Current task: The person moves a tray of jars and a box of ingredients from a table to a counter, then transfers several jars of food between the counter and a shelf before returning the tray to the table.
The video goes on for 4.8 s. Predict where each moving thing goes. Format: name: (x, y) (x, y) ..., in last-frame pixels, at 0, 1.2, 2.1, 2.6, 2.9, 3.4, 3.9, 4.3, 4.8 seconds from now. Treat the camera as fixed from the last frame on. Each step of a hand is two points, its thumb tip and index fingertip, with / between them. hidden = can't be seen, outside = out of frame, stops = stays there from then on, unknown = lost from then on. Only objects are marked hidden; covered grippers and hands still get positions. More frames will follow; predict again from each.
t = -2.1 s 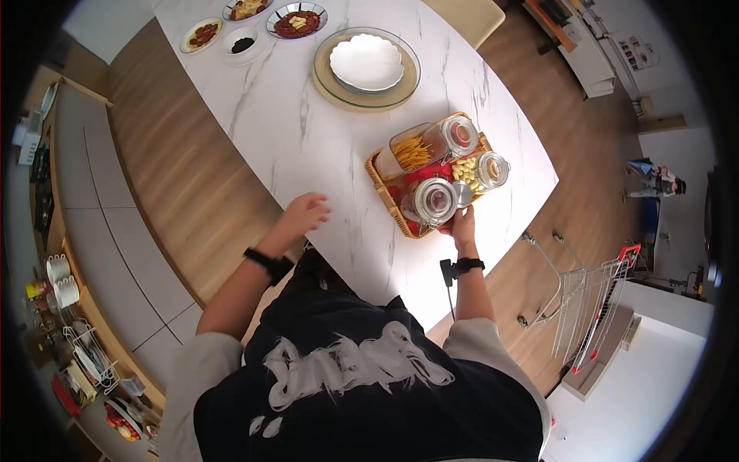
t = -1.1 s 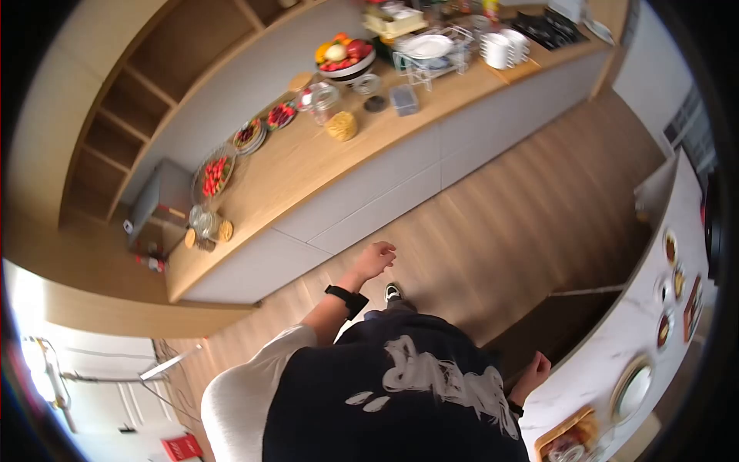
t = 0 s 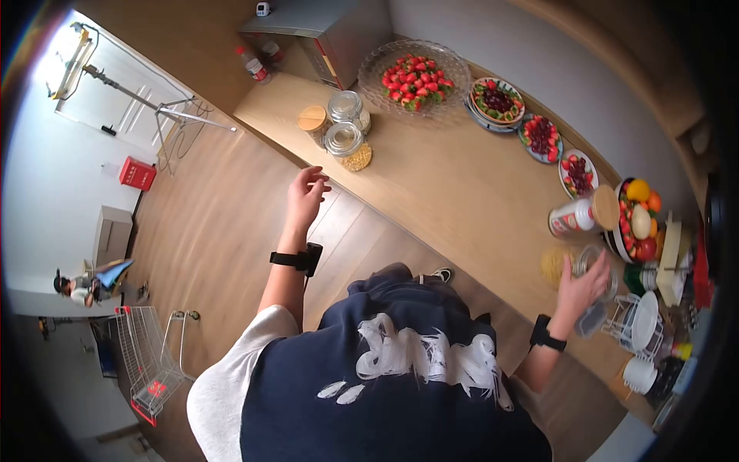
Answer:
clip-top glass jar of yellow pasta: (570, 266) (393, 119) (387, 129) stops
tall glass jar with wooden lid: (583, 215) (583, 215) (583, 215) (592, 218) (583, 219) (507, 172) (461, 125) (455, 125) (450, 127)
clip-top glass jar of dark beans: (597, 284) (597, 284) (597, 284) (597, 284) (597, 284) (597, 282) (539, 239) (430, 182) (385, 171)
left hand: (321, 179)/(321, 169) (325, 84)/(330, 77) (417, 77)/(419, 54) (611, 226)/(631, 202) (595, 228)/(615, 211) (524, 173)/(542, 147) (470, 122)/(489, 100) (453, 121)/(481, 100) (443, 117)/(477, 109)
right hand: (571, 257)/(606, 247) (389, 125)/(383, 90) (486, 153)/(494, 132) (555, 316)/(564, 312) (578, 317)/(591, 315) (592, 281)/(618, 277) (535, 251)/(562, 224) (437, 196)/(434, 162) (399, 192)/(391, 160)

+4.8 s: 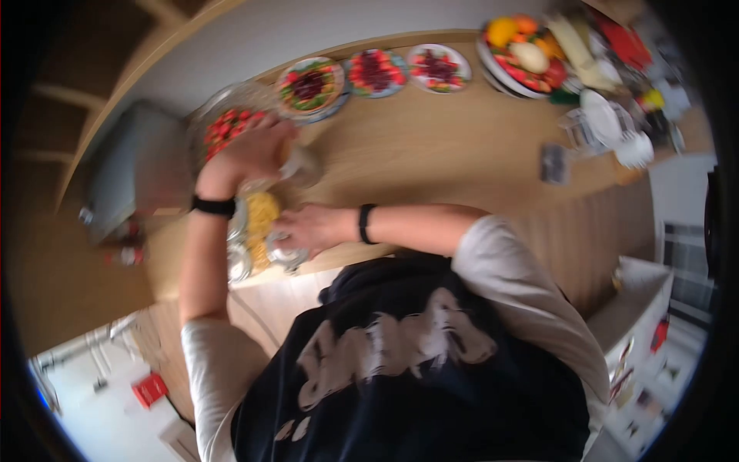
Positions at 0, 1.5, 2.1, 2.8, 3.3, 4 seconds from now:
tall glass jar with wooden lid: (293, 159) (273, 157) (273, 157) hidden hidden hidden
small lidded plastic box: (554, 163) (355, 191) (284, 223) (300, 298) hidden hidden
left hand: (276, 177)/(293, 135) (247, 252)/(237, 229) (212, 261)/(208, 243) (315, 235)/(299, 242) (501, 266)/(497, 260) (599, 269)/(601, 265)
right hand: (311, 259)/(279, 247) (364, 217)/(353, 175) (319, 212)/(315, 180) (507, 327)/(506, 328) (473, 393)/(465, 392) (541, 392)/(544, 389)

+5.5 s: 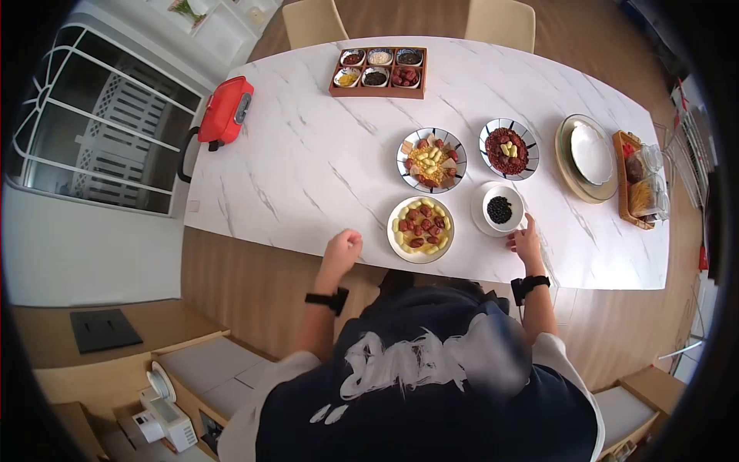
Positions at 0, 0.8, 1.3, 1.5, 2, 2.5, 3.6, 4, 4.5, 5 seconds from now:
wooden six-compartment ingredient box: (379, 72) (379, 72) (382, 71) (382, 70) (362, 87) (326, 135) (312, 171) (311, 173) (316, 166) (340, 177)
white bowl of black beans: (499, 209) (482, 193) stops
left hand: (357, 239)/(356, 235) (344, 97)/(347, 101) (336, 87)/(336, 90) (335, 87)/(338, 88) (321, 116)/(323, 111) (291, 177)/(293, 171) (259, 181)/(273, 177) (255, 189)/(271, 183) (244, 181)/(261, 174) (244, 148)/(271, 145)
right hand: (516, 232)/(524, 214) (452, 239)/(453, 225) (453, 243)/(456, 231) (453, 240)/(456, 226) (448, 214)/(451, 198) (425, 207)/(424, 195) (350, 146)/(356, 146) (347, 136)/(347, 150) (364, 128)/(358, 144) (420, 171)/(404, 178)

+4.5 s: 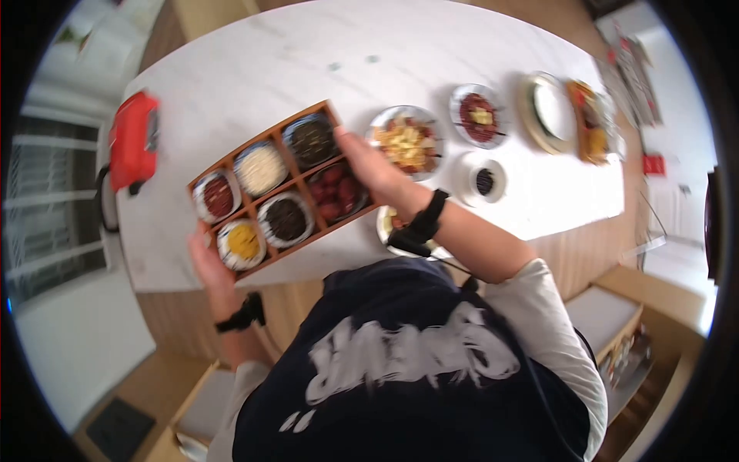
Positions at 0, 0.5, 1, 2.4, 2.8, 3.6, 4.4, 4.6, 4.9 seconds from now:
wicker tray with red petals: (591, 122) (591, 122) (591, 122) (591, 122) (591, 122) (524, 52) (521, 76) stops
tall clear container of pasta sticks: (600, 144) (600, 144) (600, 144) (600, 144) (600, 144) (508, 50) (540, 111) (544, 123) (553, 129)
clip-top glass jar of red dates: (597, 108) (597, 108) (597, 108) (597, 108) (597, 108) (559, 76) (592, 92) stops
clip-top glass jar of red beans: hidden hidden (515, 11) (515, 11) (515, 11) (531, 7) (559, 57) (555, 69) (541, 71)
clip-top glass jar of pale nuts: hidden hidden (565, 4) (565, 4) (565, 4) (597, 25) (600, 34) (584, 29) (569, 27)
small jar with steel lid: hidden hidden hidden (564, 49) (564, 49) (580, 55) (594, 62) (586, 59) (581, 57)
wooden six-compartment ingredient box: (281, 191) (356, 218) (356, 218) (356, 186) (349, 187) (491, 179) stops
left hand: (190, 235)/(205, 215) (191, 216)/(223, 190) (200, 190)/(236, 174) (248, 199)/(256, 177) (248, 200)/(249, 185) (554, 117)/(535, 95) outside (487, 6)/(471, 4) (495, 5)/(495, 14)
right hand: (340, 128)/(327, 147) (488, 208)/(449, 208) (492, 215)/(458, 209) (455, 157)/(431, 170) (466, 171)/(457, 167) (549, 112)/(533, 115) (595, 129)/(587, 134) (593, 123)/(587, 131) (598, 116)/(591, 122)

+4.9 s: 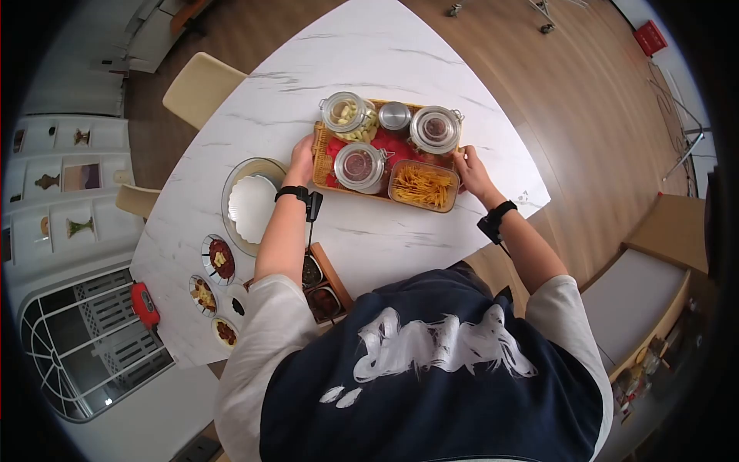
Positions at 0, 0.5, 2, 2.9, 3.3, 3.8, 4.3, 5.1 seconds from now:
wicker tray with red petals: (386, 154) (410, 178) (623, 351) (576, 412) stops
tall clear container of pasta sticks: (423, 186) (457, 212) (611, 390) (565, 435) (564, 436) (571, 442) outside hidden
clip-top glass jar of red dates: (433, 132) (460, 160) (626, 390) (567, 444) stops
clip-top glass jar of red beans: (360, 167) (388, 196) (632, 355) (589, 417) (588, 419) (592, 425) stops
clip-top glass jar of pale nuts: (349, 117) (371, 149) (648, 346) (594, 420) stops
small jar with steel lid: (394, 117) (417, 145) (635, 366) (578, 432) stops
left hand: (311, 131)/(322, 129) (335, 166)/(341, 161) (649, 317)/(646, 317) (605, 397)/(602, 397) stops
right hand: (454, 151)/(458, 155) (480, 171)/(482, 175) (603, 388)/(600, 385) (553, 440)/(550, 436) (555, 441)/(551, 437) (567, 435)/(564, 445) (572, 459)/outside unknown

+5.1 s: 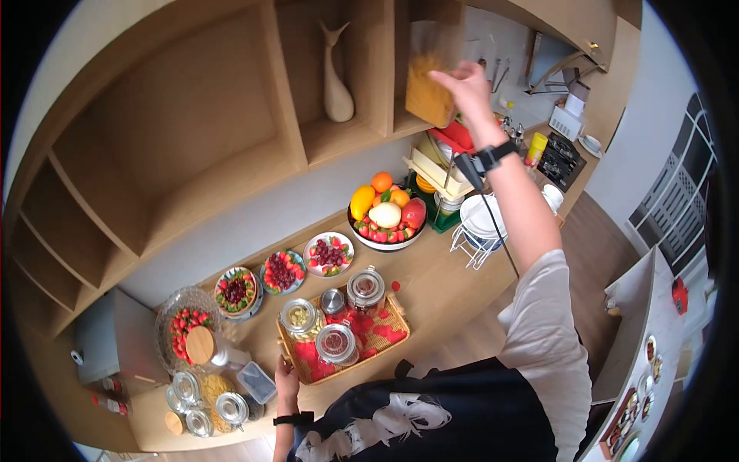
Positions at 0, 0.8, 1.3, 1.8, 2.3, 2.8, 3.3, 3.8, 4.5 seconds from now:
tall clear container of pasta sticks: (432, 73) (427, 74) hidden hidden hidden hidden hidden hidden (396, 81)
clip-top glass jar of red dates: (366, 292) (366, 292) (366, 292) (366, 292) (366, 292) (366, 292) (365, 291) (381, 280) (393, 216)
red petal: (395, 285) (395, 285) (395, 285) (395, 285) (396, 283) (381, 328) hidden hidden hidden
right hand: (429, 73)/(459, 64) (423, 104)/(455, 76) (420, 106)/(440, 70) (431, 126)/(441, 100) (403, 285)/(401, 281) (388, 327)/(384, 320) (362, 315)/(378, 267) (391, 292)/(390, 261) (416, 244)/(409, 191)

